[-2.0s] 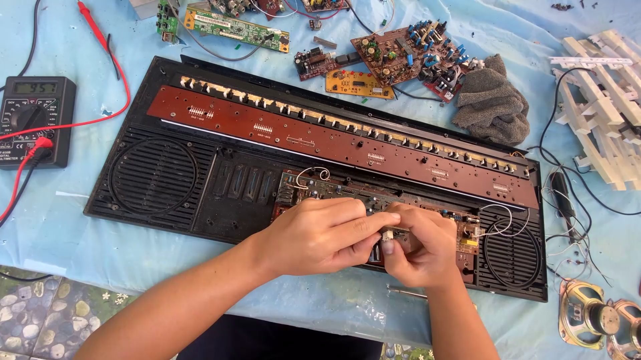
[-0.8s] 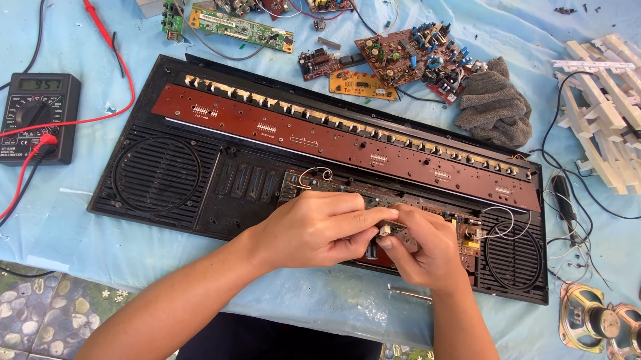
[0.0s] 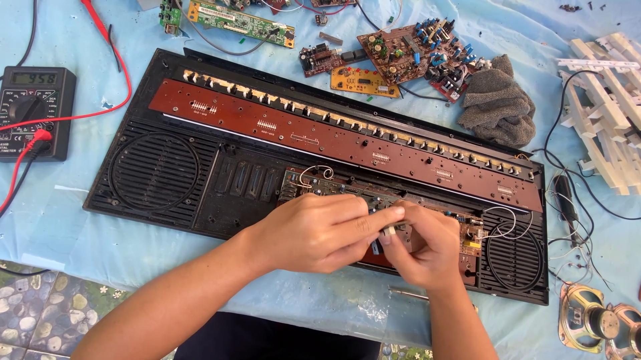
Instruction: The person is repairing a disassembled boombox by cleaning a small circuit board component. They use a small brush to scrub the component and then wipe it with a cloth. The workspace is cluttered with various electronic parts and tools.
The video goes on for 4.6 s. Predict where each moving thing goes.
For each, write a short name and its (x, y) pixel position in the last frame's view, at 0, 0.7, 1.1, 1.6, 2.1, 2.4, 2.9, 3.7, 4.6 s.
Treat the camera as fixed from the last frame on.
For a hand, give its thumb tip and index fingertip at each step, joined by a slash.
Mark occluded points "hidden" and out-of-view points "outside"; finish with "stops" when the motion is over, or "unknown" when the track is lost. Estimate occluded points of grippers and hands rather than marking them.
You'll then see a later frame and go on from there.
small circuit board with white connector: (388, 232) (387, 220) (386, 222) (388, 224) (382, 224) (383, 227) (387, 232) (386, 226) (379, 208)
left hand: (373, 230)/(401, 211) (374, 216)/(398, 198) (373, 216)/(398, 200) (381, 231)/(397, 215) (377, 222)/(395, 211) (378, 221)/(396, 215) (381, 222)/(406, 215) (377, 217)/(402, 208) (376, 207)/(381, 205)
right hand: (386, 231)/(389, 229) (392, 221)/(387, 220) (394, 226)/(387, 227) (391, 230)/(389, 226) (390, 226)/(382, 218) (387, 224)/(383, 219) (393, 228)/(389, 225) (387, 218)/(385, 216) (390, 204)/(391, 206)

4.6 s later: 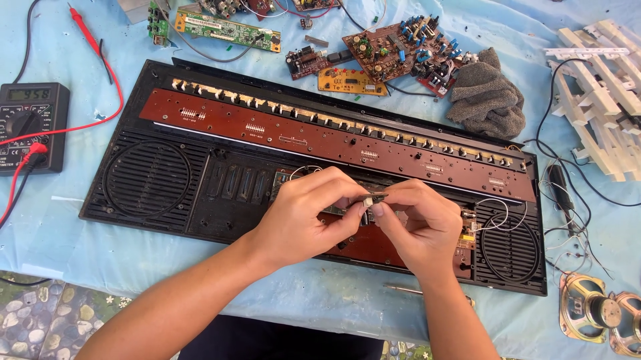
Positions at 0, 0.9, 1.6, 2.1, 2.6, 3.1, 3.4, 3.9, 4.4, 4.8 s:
small circuit board with white connector: (368, 205) (367, 210) (362, 208) (360, 242) (359, 249) (357, 230) (361, 216) (363, 215) stops
left hand: (363, 204)/(368, 202) (363, 210)/(355, 213) (359, 208)/(356, 207) (346, 235)/(362, 223) (352, 242)/(360, 236) (344, 226)/(359, 216) (351, 216)/(361, 207) (354, 216)/(364, 207) (357, 215)/(363, 208) (357, 210)/(363, 203)
right hand: (379, 201)/(380, 203) (375, 208)/(383, 207) (376, 210)/(378, 209) (373, 225)/(379, 229) (370, 236)/(374, 240) (366, 230)/(370, 220) (369, 221)/(373, 216) (367, 218)/(377, 215) stops

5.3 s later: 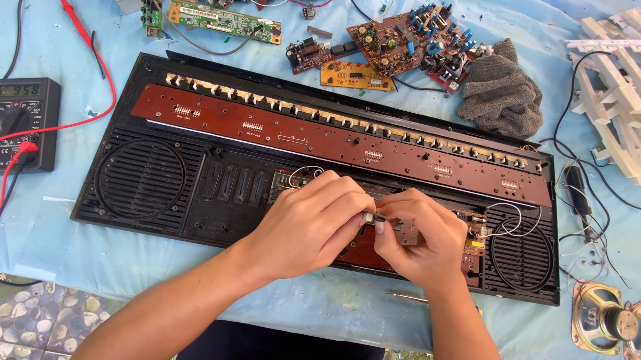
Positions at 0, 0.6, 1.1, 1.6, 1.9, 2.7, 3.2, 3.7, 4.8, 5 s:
left hand: (359, 218)/(369, 208) (363, 220)/(366, 209) (361, 214)/(361, 207) (361, 216)/(363, 207) (363, 218)/(362, 210) (365, 221)/(361, 220) (365, 223)/(363, 218) (367, 224)/(364, 221) (367, 218)/(364, 206) (368, 221)/(367, 212)

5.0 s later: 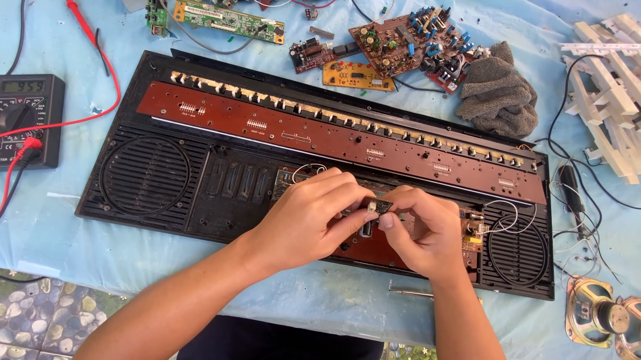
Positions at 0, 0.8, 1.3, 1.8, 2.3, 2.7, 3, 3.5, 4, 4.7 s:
small circuit board with white connector: (375, 208) (376, 209) (377, 214) (375, 207) (376, 210) (382, 219) (373, 209) (375, 213) (371, 207) (373, 202)
left hand: (369, 217)/(368, 208) (369, 215)/(367, 208) (370, 217)/(368, 211) (366, 212)/(365, 206) (365, 216)/(366, 206) (367, 213)/(366, 213) (364, 206)/(363, 207) (366, 205)/(361, 208) (362, 199)/(360, 199) (366, 202)/(366, 201)
right hand: (385, 220)/(387, 216) (384, 219)/(384, 209) (382, 223)/(387, 217) (383, 216)/(384, 209) (381, 220)/(384, 212) (373, 224)/(390, 220) (381, 219)/(385, 217) (381, 211)/(379, 210) (385, 207)/(390, 215) (377, 205)/(389, 210)

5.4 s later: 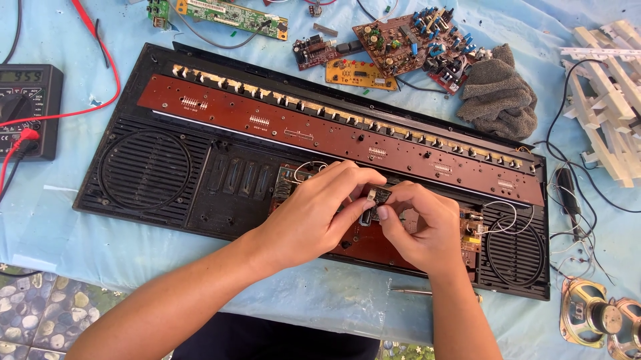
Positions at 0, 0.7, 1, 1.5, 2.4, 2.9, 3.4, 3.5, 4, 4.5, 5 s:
small circuit board with white connector: (375, 199) (375, 200) (376, 198) (377, 202) (379, 202) (378, 200) (377, 200) (377, 199) (379, 200) (367, 196) (375, 164)
left hand: (368, 198)/(383, 181) (371, 202)/(383, 185) (370, 199)/(382, 182) (370, 200)/(386, 188) (372, 199)/(388, 187) (372, 201)/(387, 185) (372, 202)/(387, 185) (371, 202)/(384, 185) (371, 203)/(384, 186) (360, 191)/(384, 173) (368, 203)/(364, 168)
right hand: (384, 203)/(390, 210) (385, 201)/(389, 212) (386, 200)/(391, 212) (383, 206)/(394, 214) (386, 200)/(395, 209) (384, 200)/(392, 210) (383, 203)/(390, 211) (383, 202)/(389, 210) (381, 204)/(390, 211) (373, 205)/(369, 199) (374, 183)/(377, 174)

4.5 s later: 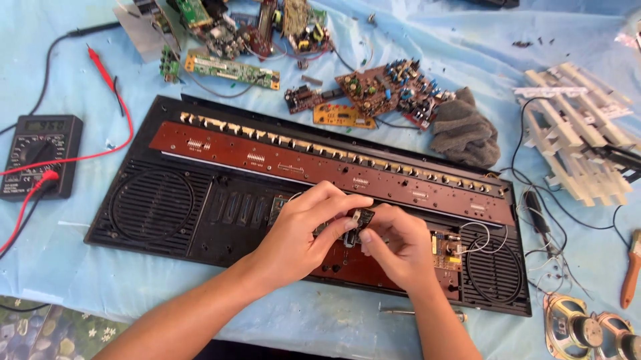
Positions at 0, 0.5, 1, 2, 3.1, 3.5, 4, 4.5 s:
small circuit board with white connector: (359, 223) (364, 193) (365, 201) (360, 199) (361, 208) (367, 208) (374, 210) (375, 219)
left hand: (351, 219)/(372, 202) (359, 230)/(353, 197) (350, 215)/(355, 201) (353, 217)/(355, 208) (355, 214)/(356, 212) (357, 216)/(361, 216) (361, 225)/(358, 229) (364, 230)/(363, 226)
right hand: (365, 231)/(360, 226) (365, 211)/(367, 202) (360, 223)/(362, 202) (363, 212)/(369, 207) (358, 228)/(358, 201) (364, 230)/(368, 200) (366, 231)/(374, 207) (365, 240)/(375, 215)

